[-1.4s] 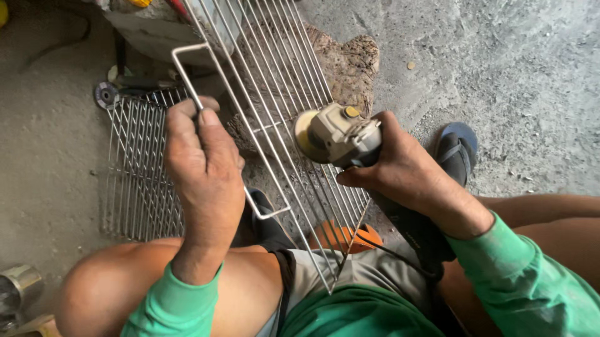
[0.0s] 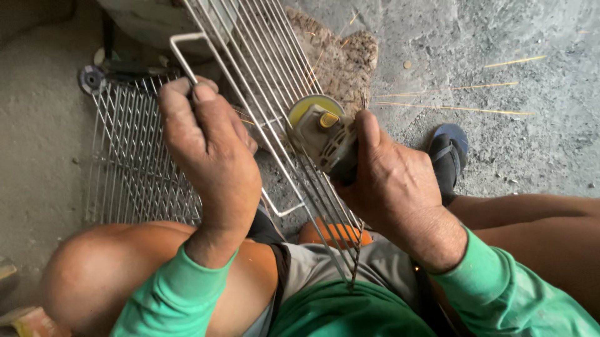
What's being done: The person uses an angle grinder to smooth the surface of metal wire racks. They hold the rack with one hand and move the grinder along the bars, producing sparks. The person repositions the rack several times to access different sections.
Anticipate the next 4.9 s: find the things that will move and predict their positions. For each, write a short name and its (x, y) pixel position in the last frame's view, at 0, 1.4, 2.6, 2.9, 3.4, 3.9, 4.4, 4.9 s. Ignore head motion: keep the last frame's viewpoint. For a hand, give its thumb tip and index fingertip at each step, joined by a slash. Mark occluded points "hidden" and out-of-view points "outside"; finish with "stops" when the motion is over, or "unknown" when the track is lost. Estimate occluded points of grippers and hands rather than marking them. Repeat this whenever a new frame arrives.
metal wire rack with handle: (281, 122) (301, 125) (283, 117) (284, 125) (284, 126) (298, 122) (296, 112) (293, 112)
angle grinder with yellow disc: (336, 148) (345, 122) (352, 148) (341, 158) (338, 151) (354, 120) (356, 92) (346, 70)
left hand: (208, 92)/(220, 98) (226, 90)/(236, 108) (196, 94)/(211, 105) (203, 94)/(217, 108) (210, 96)/(223, 108) (224, 96)/(232, 100) (247, 101)/(250, 105) (247, 102)/(250, 103)
right hand: (339, 166)/(361, 128) (343, 150)/(375, 97) (331, 163)/(354, 116) (323, 183)/(341, 126) (314, 175)/(341, 113) (327, 144)/(355, 90) (321, 127)/(360, 50) (319, 108)/(370, 37)

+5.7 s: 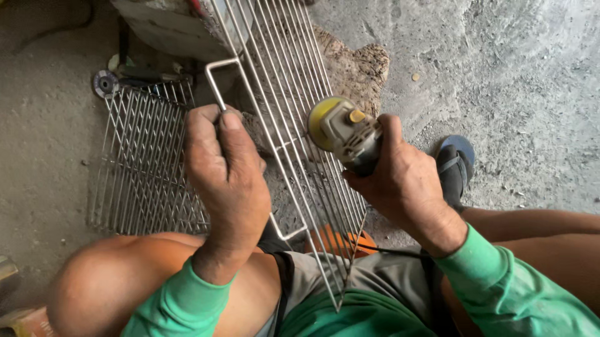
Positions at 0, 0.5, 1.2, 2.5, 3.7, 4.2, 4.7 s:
metal wire rack with handle: (298, 140) (298, 144) (296, 135) (269, 135) (266, 133) (268, 138) (263, 138)
angle grinder with yellow disc: (356, 145) (350, 147) (376, 173) (332, 136) (370, 170) (362, 156) (343, 141)
left hand: (231, 117)/(241, 125) (232, 117)/(242, 124) (213, 115)/(228, 122) (208, 115)/(223, 120) (190, 115)/(208, 124) (195, 118)/(211, 125) (196, 118)/(211, 125)
right hand: (348, 172)/(380, 126) (349, 166)/(374, 129) (355, 187)/(371, 148) (334, 160)/(355, 122) (349, 181)/(360, 146) (342, 171)/(363, 134) (337, 165)/(361, 119)

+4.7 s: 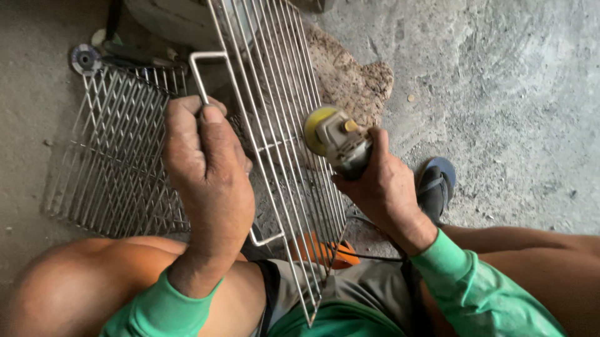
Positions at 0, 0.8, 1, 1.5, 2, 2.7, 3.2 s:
angle grinder with yellow disc: (347, 152) (346, 145) (362, 175) (370, 179) (357, 178) (355, 160) (345, 150)
right hand: (336, 175)/(368, 133) (338, 169)/(365, 128) (351, 194)/(375, 153) (347, 179)/(368, 153) (336, 177)/(349, 146) (341, 177)/(371, 141) (339, 166)/(363, 136)

